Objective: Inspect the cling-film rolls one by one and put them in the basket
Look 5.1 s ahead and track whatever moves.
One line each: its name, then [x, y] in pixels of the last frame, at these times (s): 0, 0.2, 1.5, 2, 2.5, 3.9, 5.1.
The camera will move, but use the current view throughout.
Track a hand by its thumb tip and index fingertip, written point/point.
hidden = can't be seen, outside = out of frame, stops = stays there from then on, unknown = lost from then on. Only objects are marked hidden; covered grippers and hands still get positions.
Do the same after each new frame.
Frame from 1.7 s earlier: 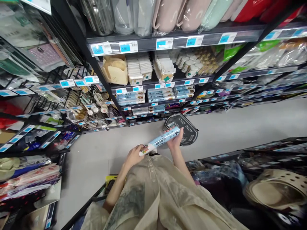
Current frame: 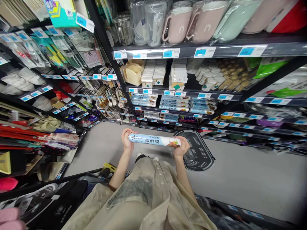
light blue cling-film roll: [154, 141] [153, 140] [150, 139] [145, 136] [146, 137] [168, 140] hidden
left hand: [130, 133]/[130, 131] [129, 133]/[128, 131] [128, 133]/[127, 131] [121, 127]/[119, 126] [125, 128]/[122, 126] [154, 145]/[157, 138] unknown
right hand: [181, 140]/[176, 139] [180, 138]/[174, 137] [176, 137]/[171, 137] [163, 139]/[165, 136] [167, 135]/[166, 135] [186, 136]/[188, 137] [194, 154]/[195, 155]

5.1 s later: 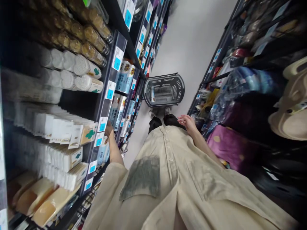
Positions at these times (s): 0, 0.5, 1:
right hand: [181, 117]/[182, 116] [183, 102]/[183, 102] [180, 95]/[180, 96]

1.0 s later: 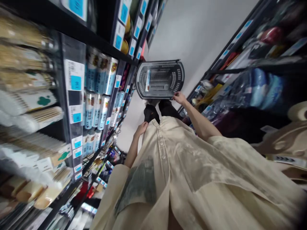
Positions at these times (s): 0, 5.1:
light blue cling-film roll: [148, 80] [129, 167]
left hand: [146, 122]/[146, 122] [123, 216]/[125, 214]
right hand: [172, 95]/[173, 95] [139, 171]/[141, 164]

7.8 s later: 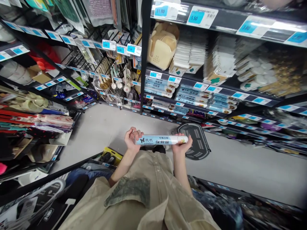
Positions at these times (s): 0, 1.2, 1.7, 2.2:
light blue cling-film roll: [161, 140] [158, 140] [166, 142] [167, 146]
left hand: [132, 129]/[134, 131] [130, 131]/[132, 138] [138, 132]/[138, 133] [152, 164]/[151, 164]
right hand: [190, 136]/[185, 136] [182, 133]/[178, 134] [197, 139]/[193, 137] unknown

